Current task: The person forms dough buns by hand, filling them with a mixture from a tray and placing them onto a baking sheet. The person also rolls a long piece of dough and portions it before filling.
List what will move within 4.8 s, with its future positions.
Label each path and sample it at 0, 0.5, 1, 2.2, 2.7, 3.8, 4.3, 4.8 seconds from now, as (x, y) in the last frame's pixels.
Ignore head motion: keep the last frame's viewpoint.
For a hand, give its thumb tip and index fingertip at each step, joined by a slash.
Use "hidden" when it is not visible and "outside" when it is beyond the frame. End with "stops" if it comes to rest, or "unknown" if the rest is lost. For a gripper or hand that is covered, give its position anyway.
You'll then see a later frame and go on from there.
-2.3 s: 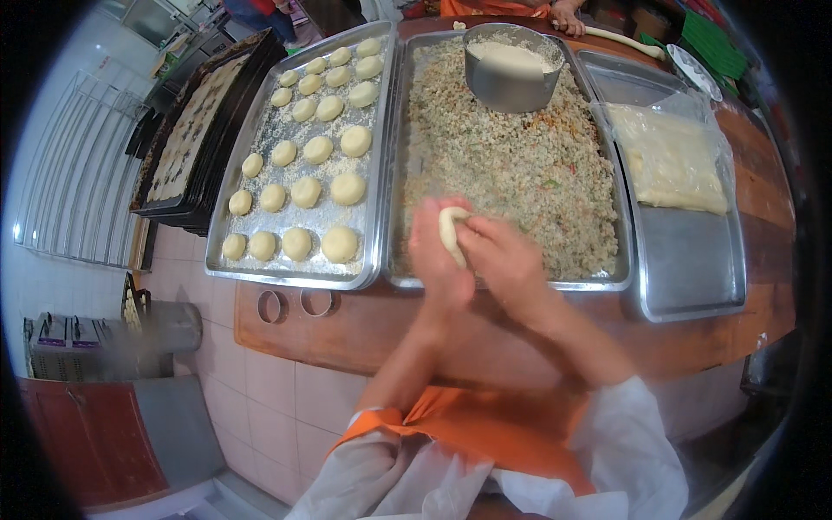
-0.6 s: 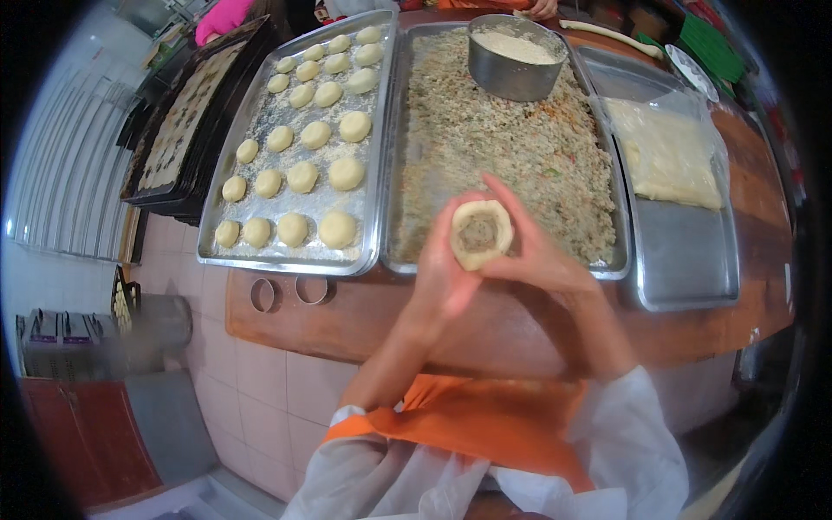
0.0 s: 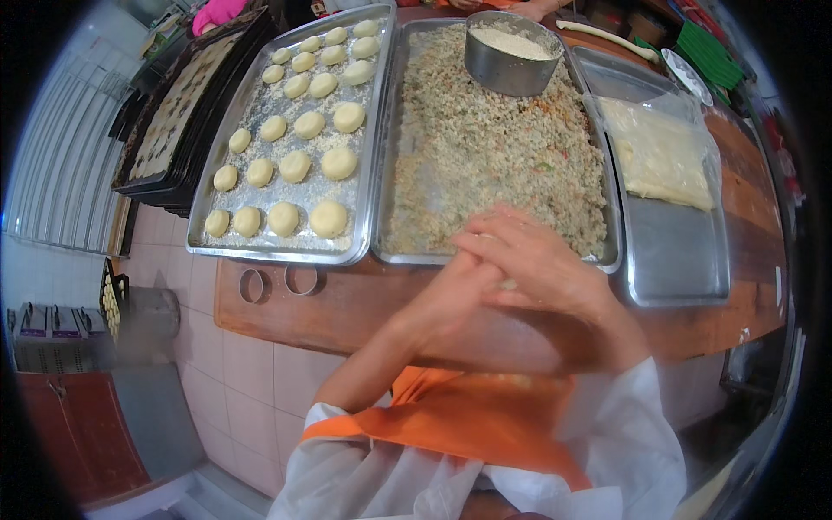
filled dough bun: (477, 248) (483, 268) (487, 270) (485, 279) (491, 296) (493, 295) (486, 297) (482, 306)
left hand: (505, 245)/(514, 224) (487, 266)/(480, 230) (493, 291)/(488, 260) (488, 295)/(478, 264) (518, 347)/(515, 276) (516, 320)/(499, 257) (487, 314)/(480, 275) (496, 324)/(478, 270)
right hand: (485, 290)/(465, 239) (483, 261)/(478, 242) (485, 253)/(477, 247) (482, 286)/(484, 238) (508, 266)/(476, 234) (540, 274)/(472, 294) (512, 266)/(462, 287) (496, 270)/(462, 287)

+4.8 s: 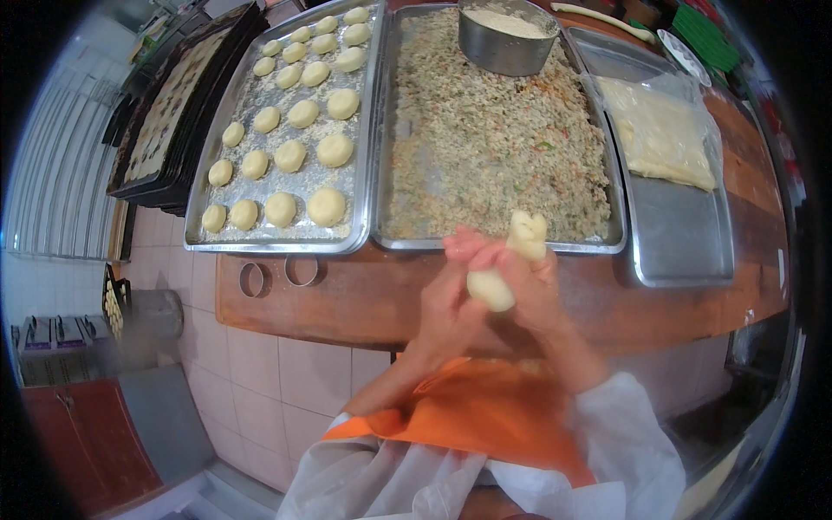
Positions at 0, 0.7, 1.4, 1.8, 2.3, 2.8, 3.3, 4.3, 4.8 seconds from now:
filled dough bun: (490, 289) (478, 292) (460, 280) (459, 270) (458, 271) (448, 265) (386, 287) (421, 310) (243, 122)
small scrap of dough: (526, 235) (517, 255) (497, 265) (495, 257) (481, 288) (506, 307) (531, 268) (489, 288) hidden
left hand: (504, 307)/(484, 251) (479, 305)/(470, 259) (435, 264)/(450, 254) (444, 274)/(448, 255) (453, 274)/(449, 247) (458, 280)/(441, 245) (401, 323)/(382, 283) (420, 326)/(412, 297) (241, 119)/(226, 116)
right hand: (504, 250)/(469, 268) (486, 270)/(452, 250) (491, 274)/(484, 255) (489, 268)/(485, 249) (487, 287)/(483, 278) (498, 291)/(510, 280) (523, 271)/(526, 261) (496, 289)/(494, 280) (481, 298)/(478, 300)

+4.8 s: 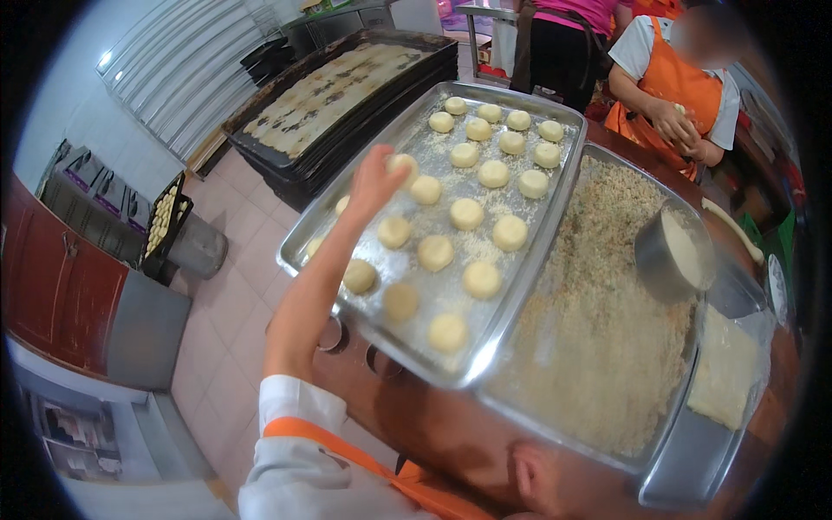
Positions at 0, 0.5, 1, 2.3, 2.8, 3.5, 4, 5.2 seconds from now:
filled dough bun: (402, 169) (428, 149) hidden (427, 147) stops
larger metal ring mold: (382, 360) (382, 360) (382, 360) (392, 373) (442, 245) hidden hidden hidden
left hand: (404, 169)/(389, 151) (434, 140)/(424, 130) (452, 144)/(450, 125) (347, 336)/(346, 335) (349, 339)/(347, 336) (340, 372)/(337, 365) (298, 287)/(299, 280) (405, 210)/(406, 178)
right hand: (519, 459)/(516, 460) (512, 468)/(512, 460) (513, 467)/(513, 460) (417, 382)/(409, 377) (452, 257)/(450, 251) (385, 251)/(376, 217) (398, 256)/(397, 215) (400, 263)/(408, 223)

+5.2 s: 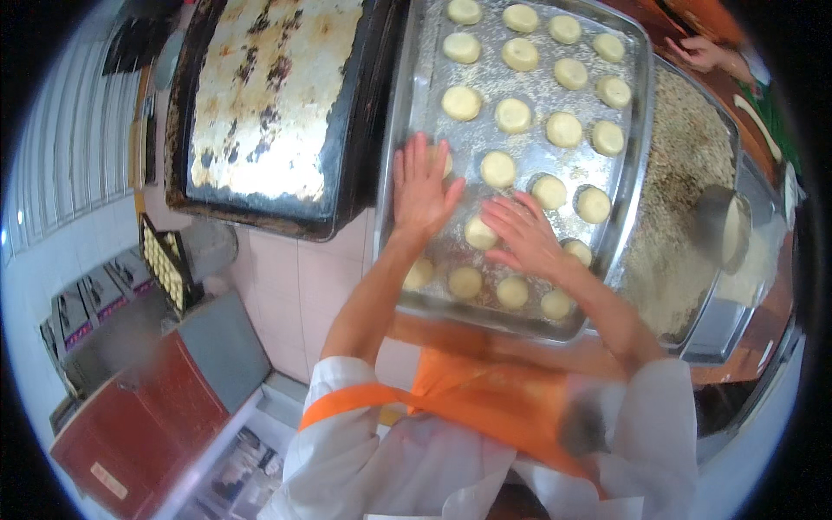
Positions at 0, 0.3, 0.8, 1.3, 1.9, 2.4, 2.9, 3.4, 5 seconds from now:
smaller metal ring mold: hidden (427, 218) (422, 217) hidden hidden (432, 166) (444, 112) hidden hidden
larger metal ring mold: hidden (536, 245) (549, 195) hidden hidden (550, 198) (560, 137) hidden (568, 89)
left hand: (458, 180)/(440, 141) (442, 222)/(427, 182) (431, 231)/(424, 192) (470, 132)/(451, 97) (479, 133)/(467, 92) (444, 179)/(435, 139) (465, 127)/(464, 93) (498, 99)/(492, 58) (499, 30)/(489, 0)
right hand: (492, 257)/(484, 215) (524, 264)/(524, 227) (536, 212)/(540, 174) (513, 157)/(513, 123) (501, 165)/(503, 126) (539, 214)/(539, 174) (548, 152)/(549, 115) (520, 103)/(518, 63) (558, 82)/(562, 55)

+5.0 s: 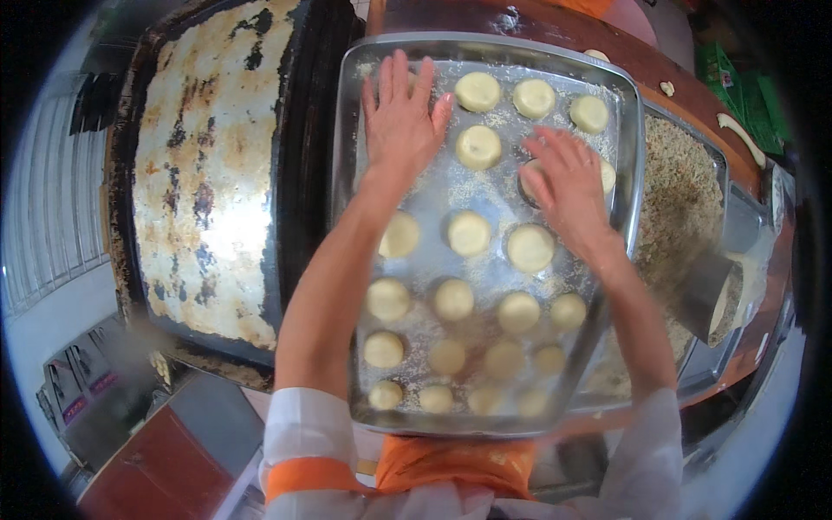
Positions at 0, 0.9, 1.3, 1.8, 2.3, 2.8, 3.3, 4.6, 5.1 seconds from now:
smaller metal ring mold: hidden (404, 152) (405, 95) hidden hidden hidden (404, 99) (482, 93) hidden
larger metal ring mold: (541, 183) hidden hidden (533, 179) (540, 98) (538, 113) (535, 127) (542, 114) hidden
left hand: (453, 107)/(438, 67) (421, 171)/(398, 124) (421, 111)/(398, 74) (450, 108)/(437, 65) unknown
right hand: (528, 174)/(533, 136) (478, 128)/(488, 84) (480, 129)/(493, 83) (526, 133)/(540, 97) (533, 116)/(537, 71) (499, 40)/(505, 4) (484, 56)/(493, 20) (622, 345)/(618, 317) (560, 423)/(563, 406)

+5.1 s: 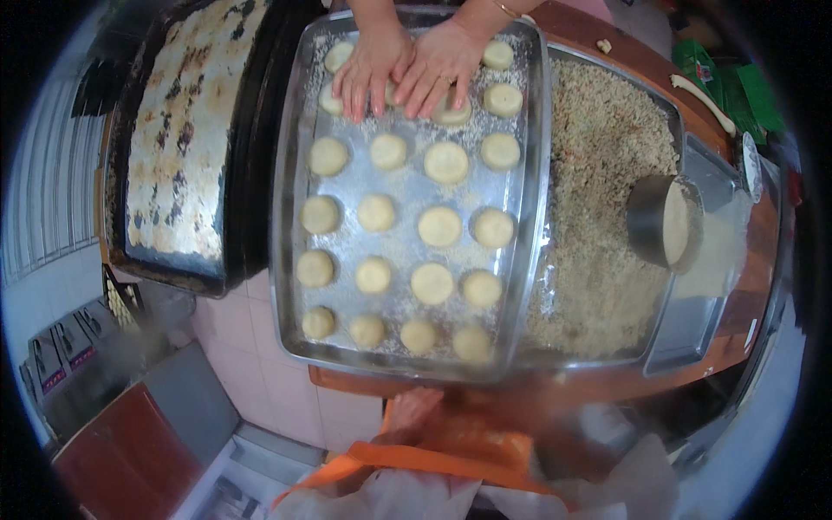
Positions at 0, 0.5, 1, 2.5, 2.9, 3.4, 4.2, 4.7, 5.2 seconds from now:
small scrap of dough: (560, 378) hidden hidden hidden (573, 346) (566, 376) (494, 356) (473, 341) (490, 367)
left hand: (430, 411)/(433, 392) (436, 389)/(431, 382) (453, 382)/(451, 365) (421, 358)/(416, 350) (508, 383)/(504, 380) (563, 380)/(565, 367) (489, 364)/(489, 355) (480, 360)/(475, 349) (496, 384)/(497, 377)
right hand: (518, 385)/(521, 367) (544, 375)/(548, 357) (553, 353)/(557, 335) (574, 360)/(573, 353) (580, 350)/(574, 338) (578, 380)/(568, 373) (581, 398)/(575, 388) (688, 281)/(692, 272) (683, 259)/(690, 251)

